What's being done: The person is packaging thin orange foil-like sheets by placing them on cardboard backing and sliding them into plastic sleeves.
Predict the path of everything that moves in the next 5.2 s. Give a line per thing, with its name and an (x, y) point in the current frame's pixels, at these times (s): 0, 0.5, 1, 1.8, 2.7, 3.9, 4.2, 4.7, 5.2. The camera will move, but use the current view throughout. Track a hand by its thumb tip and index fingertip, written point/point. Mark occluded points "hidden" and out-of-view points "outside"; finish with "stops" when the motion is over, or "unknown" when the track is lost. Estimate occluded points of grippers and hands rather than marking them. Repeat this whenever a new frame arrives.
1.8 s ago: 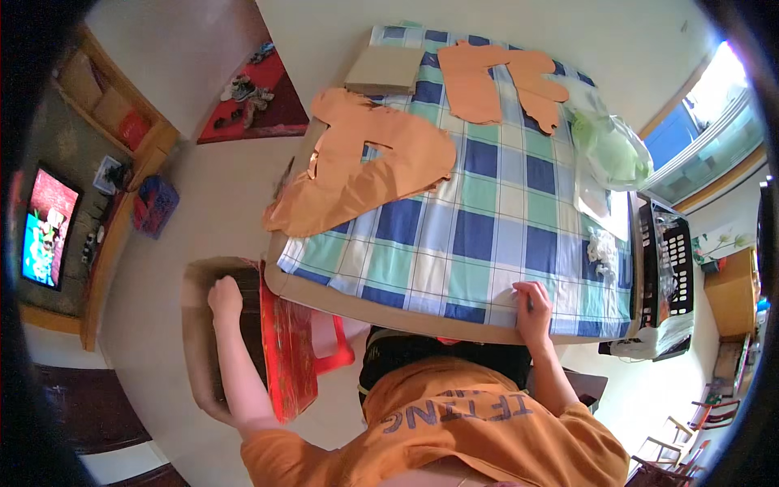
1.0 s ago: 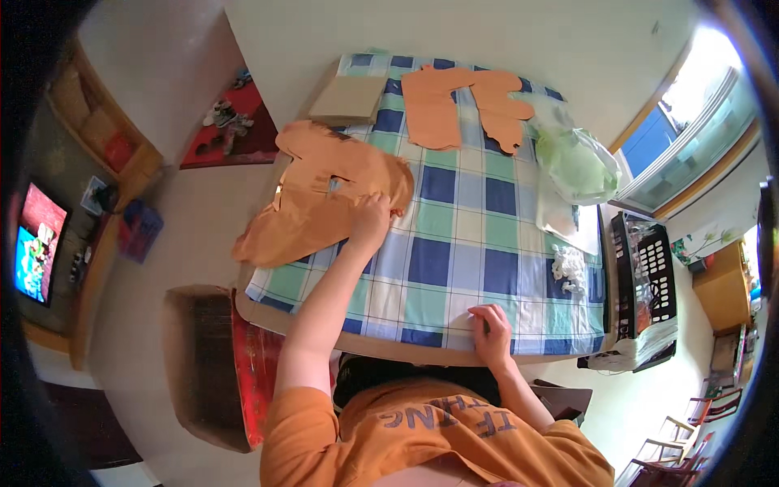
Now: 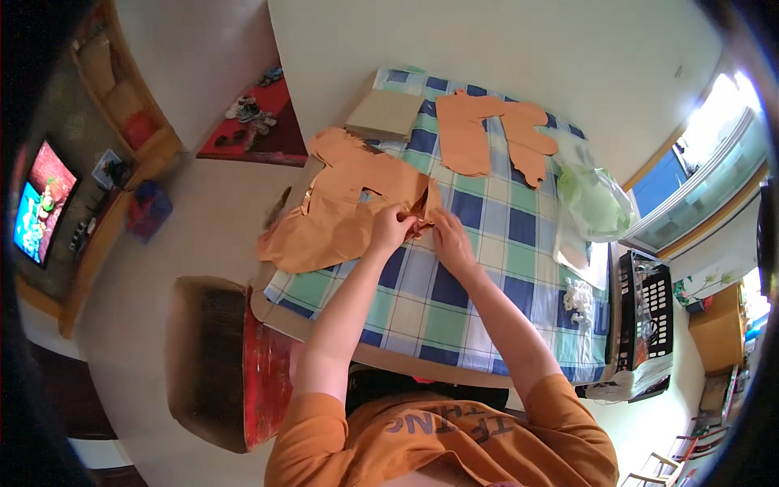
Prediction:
orange foil A-shaped balloon: (355, 207) (356, 205) (327, 197) (224, 230) (474, 264) (472, 258) (481, 257) stops
left hand: (416, 216)/(407, 217) (418, 213)/(409, 210) (272, 185)/(279, 176) (181, 186)/(173, 187) (473, 361)/(483, 334) (455, 304)/(460, 291) (455, 302)/(460, 289) (452, 315)/(457, 300) (485, 225)/(492, 213)
right hand: (435, 230)/(432, 213) (429, 230)/(426, 217) (433, 231)/(433, 218) (424, 229)/(424, 216) (532, 278)/(552, 257) (524, 272)/(529, 259) (526, 271)/(529, 262) (520, 284)/(530, 269) (525, 173)/(528, 165)

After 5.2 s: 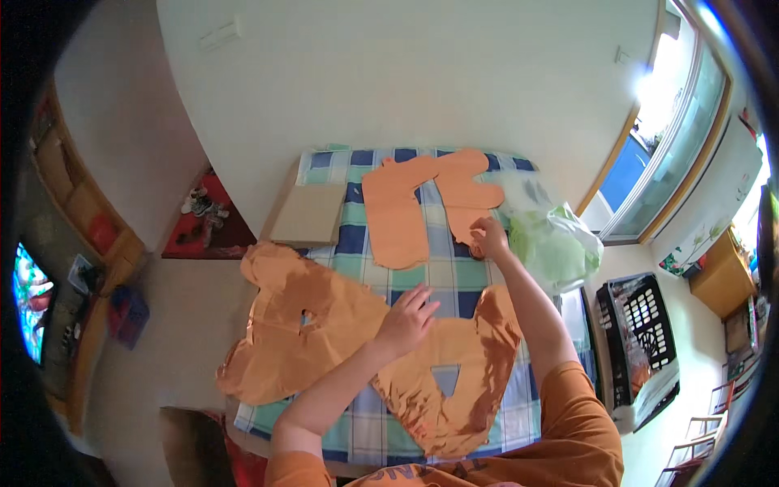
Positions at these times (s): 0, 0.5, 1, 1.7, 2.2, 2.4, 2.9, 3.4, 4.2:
orange foil lobed letter balloon: (466, 197) (461, 198) (505, 127) (466, 353) (442, 343) (438, 341) (455, 345) (453, 354) (445, 359)
left hand: (430, 319)/(435, 303) (464, 260)/(462, 239) (465, 259)/(463, 240) (411, 382)/(409, 365) (408, 377)/(406, 358) (408, 379)/(406, 362) (406, 374)/(403, 356) (418, 381)/(418, 363) (438, 408)/(446, 390)
right hand: (470, 234)/(472, 225) (465, 219)/(471, 220) (504, 148)/(505, 147) (451, 415)/(449, 406) (459, 291)/(476, 278) (447, 282)/(458, 277) (484, 301)/(490, 287) (441, 362)/(439, 340) (453, 357)/(451, 345)

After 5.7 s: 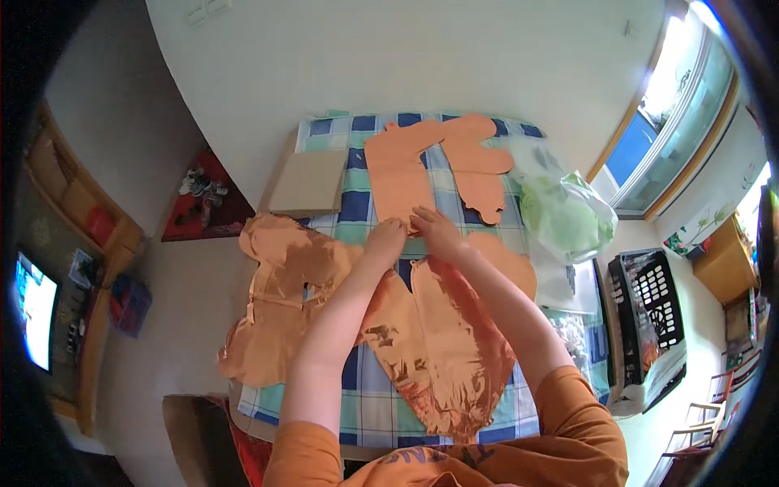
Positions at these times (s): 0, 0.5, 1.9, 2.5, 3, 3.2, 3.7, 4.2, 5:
orange foil L-shaped balloon: (398, 177) (394, 173) (396, 171) (399, 166) (393, 161) (400, 160) (407, 153) (634, 170) (582, 218)
orange foil L-shaped balloon: hidden hidden hidden hidden hidden hidden (398, 133) (417, 152) (416, 148)
left hand: (401, 231)/(401, 231) (395, 211)/(390, 214) (402, 220)/(398, 219) (397, 216)/(398, 207) (396, 207)/(399, 192) (401, 200)/(401, 187) (411, 177)/(406, 154) (407, 185)/(398, 167) (407, 171)/(404, 155)
right hand: (422, 234)/(415, 219) (410, 221)/(402, 217) (420, 197)/(422, 199) (417, 201)/(420, 196) (428, 177)/(428, 174) (426, 187)/(426, 183) (432, 180)/(432, 170) (649, 247)/(660, 224) (613, 245)/(625, 215)

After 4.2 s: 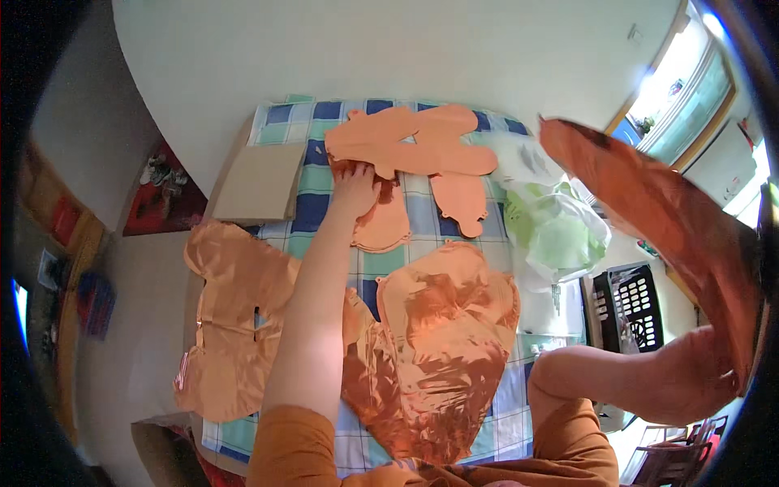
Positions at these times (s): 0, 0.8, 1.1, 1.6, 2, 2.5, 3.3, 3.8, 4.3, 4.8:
orange foil L-shaped balloon: (676, 225) (603, 271) (602, 281) (595, 292) (565, 425) outside outside outside outside (556, 471)
orange foil L-shaped balloon: (389, 149) (388, 144) (374, 121) (362, 178) stops
left hand: (375, 185)/(366, 164) (377, 169)/(373, 150) (377, 153)/(357, 120) (506, 223)/(535, 261) (504, 408)/(490, 401) (461, 465)/(468, 460) outside/(550, 480) (569, 485)/(580, 440) (548, 470)/(553, 418) (498, 445)/(506, 419)
right hand: (673, 316)/(690, 292) (632, 305)/(649, 269) (621, 309)/(633, 278) (671, 290)/(681, 236) (690, 321)/(685, 304) (699, 410)/(681, 402) (687, 418)/(678, 410) (673, 433)/(670, 428) (677, 439)/(681, 419) (705, 380)/(715, 334)

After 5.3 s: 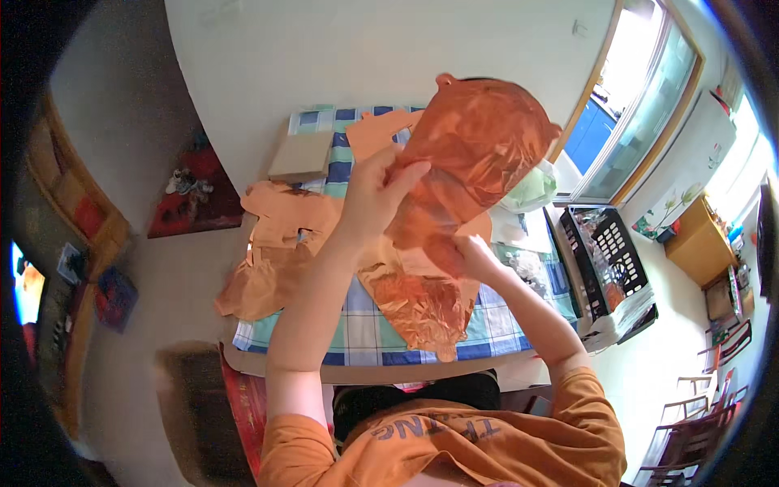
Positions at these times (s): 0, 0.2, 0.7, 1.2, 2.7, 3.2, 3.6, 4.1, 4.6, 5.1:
orange foil L-shaped balloon: (463, 170) (449, 238) (432, 262) (434, 262) (441, 262) (441, 262) (441, 262) (443, 262) (443, 264) (438, 258)
left hand: (424, 166)/(420, 167) (425, 246)/(423, 238) (423, 314)/(435, 300) (418, 312)/(427, 302) (436, 280)/(439, 262) (442, 294)/(442, 270) stops
right hand: (442, 249)/(442, 247) (436, 211)/(427, 192) (452, 224)/(436, 206) (458, 233)/(454, 212) (466, 271)/(464, 256) (466, 275)/(463, 262) (467, 274)/(464, 261) (479, 261)/(486, 251) (474, 257)/(481, 259) (459, 280)/(456, 255)

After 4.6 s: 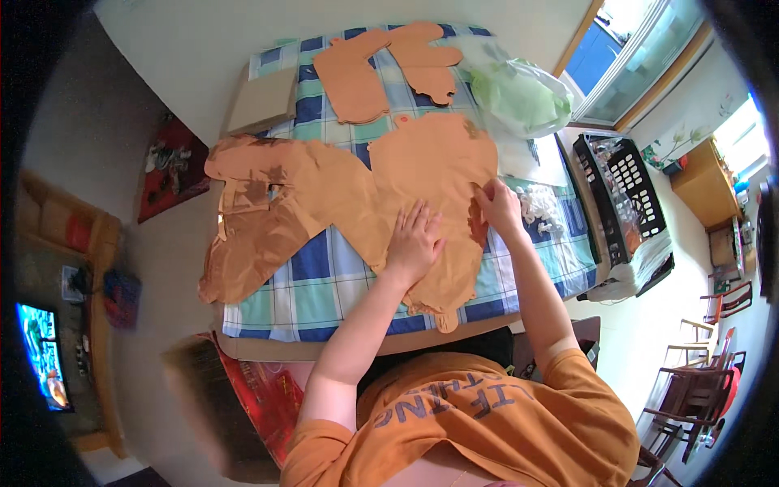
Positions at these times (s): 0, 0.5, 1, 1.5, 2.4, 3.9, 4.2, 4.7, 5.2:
left hand: (443, 239)/(437, 214) (446, 238)/(438, 212) (447, 206)/(448, 187) (436, 205)/(436, 181) (448, 202)/(440, 177) (446, 203)/(438, 178) unknown
right hand: (477, 192)/(485, 193) (461, 220)/(456, 192) (453, 226)/(445, 203) (468, 161)/(474, 157) (431, 113)/(435, 104) (454, 169)/(455, 149) (443, 183)/(438, 163) stops

